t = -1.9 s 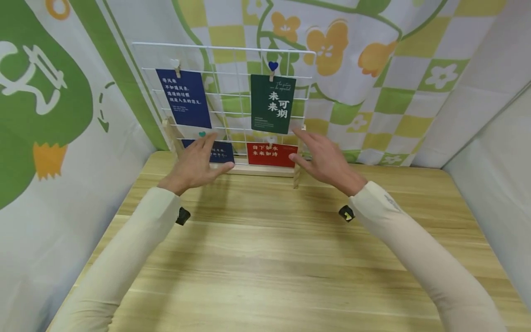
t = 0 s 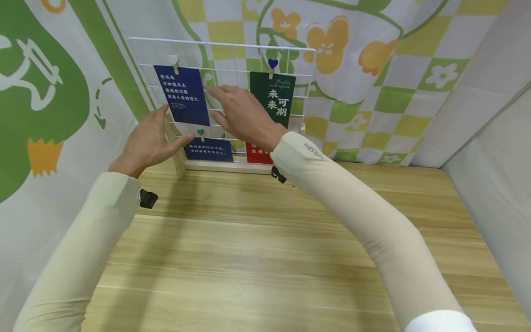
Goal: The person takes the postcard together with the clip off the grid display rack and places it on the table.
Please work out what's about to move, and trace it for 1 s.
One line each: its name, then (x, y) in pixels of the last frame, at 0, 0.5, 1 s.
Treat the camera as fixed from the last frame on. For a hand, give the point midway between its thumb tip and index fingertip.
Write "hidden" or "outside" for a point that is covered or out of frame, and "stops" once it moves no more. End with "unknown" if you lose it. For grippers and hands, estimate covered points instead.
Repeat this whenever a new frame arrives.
left hand: (175, 118) (164, 108) (162, 103)
right hand: (202, 102) (179, 86) (158, 68)

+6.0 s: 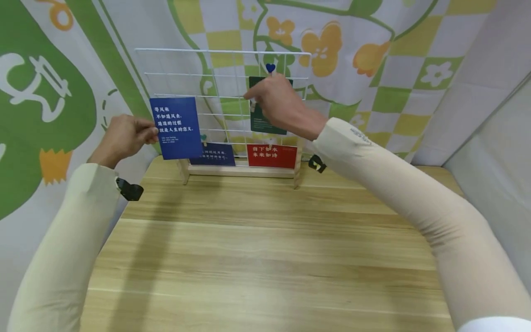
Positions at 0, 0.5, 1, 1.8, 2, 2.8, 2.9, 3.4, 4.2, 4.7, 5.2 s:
large blue postcard: (177, 127) (175, 146) (179, 167) (192, 198) (192, 203) (186, 212) (186, 212) (184, 215) (178, 217) (175, 218) (174, 218)
white heart clip: (252, 104) (285, 122) (303, 141) (320, 166) (321, 169) (322, 179) stops
left hand: (154, 133) (152, 148) (156, 168) (171, 198) (170, 203) (166, 212) (165, 211) (163, 214) (156, 216) stops
right hand: (246, 97) (277, 118) (294, 136) (311, 162) (311, 166) (312, 176) stops

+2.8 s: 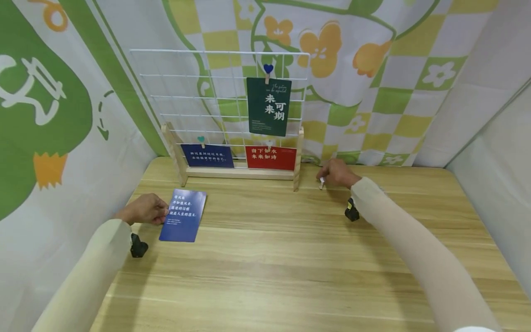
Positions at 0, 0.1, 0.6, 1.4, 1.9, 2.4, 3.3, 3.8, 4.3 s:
large blue postcard: (183, 216) (183, 215) (181, 218) (176, 219) (173, 219) (173, 220) (173, 221) (170, 231) (170, 231)
left hand: (163, 215) (163, 214) (161, 217) (153, 219) (150, 220) (150, 220) (150, 220) (149, 219) (161, 200)
right hand: (312, 178) (312, 178) (311, 179) (310, 179) (310, 180) (310, 179) (310, 179) (311, 175) (314, 145)

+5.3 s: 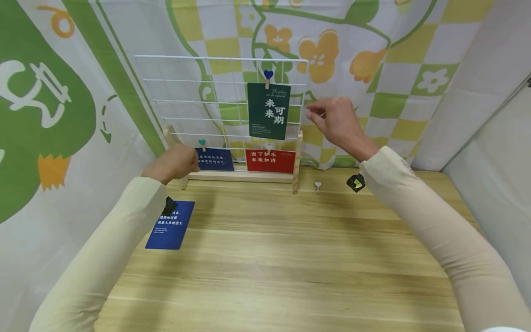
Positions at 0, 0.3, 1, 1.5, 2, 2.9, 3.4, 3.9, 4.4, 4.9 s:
left hand: (192, 171) (197, 166) (218, 145) (230, 135) (237, 129) (244, 125) (245, 123) (243, 122) stops
right hand: (298, 113) (296, 109) (282, 95) (268, 78) (259, 76) (258, 82) (260, 80) (256, 75) (258, 75) (261, 77)

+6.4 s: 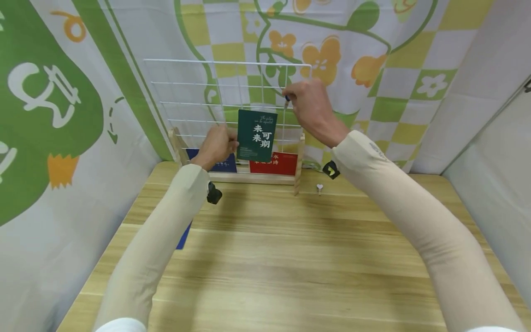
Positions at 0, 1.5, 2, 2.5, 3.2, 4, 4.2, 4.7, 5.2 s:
green postcard: (256, 136) (242, 172) (235, 182) (229, 191) (226, 201) (220, 212) (218, 214) (218, 219) (215, 223)
blue heart clip: (287, 100) (322, 148) (327, 162) (330, 172) (332, 183) (331, 188) stops
left hand: (229, 147) (216, 180) (208, 190) (204, 199) (201, 209) (195, 218) (194, 219) (194, 223) (192, 225)
right hand: (280, 96) (313, 144) (318, 157) (321, 168) (323, 176) (322, 183) stops

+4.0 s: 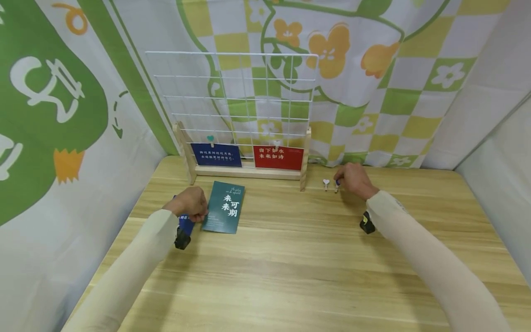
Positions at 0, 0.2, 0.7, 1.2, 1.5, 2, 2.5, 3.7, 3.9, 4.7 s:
green postcard: (224, 207) (223, 210) (222, 214) (220, 218) stops
left hand: (199, 213) (198, 215) (198, 218) (197, 221) (197, 222) (196, 223) (195, 223) (190, 215) (191, 210) (190, 196)
right hand: (329, 178) (329, 179) (328, 180) (329, 180) (329, 180) (328, 181) (329, 180) (325, 164) (320, 162) (292, 159)

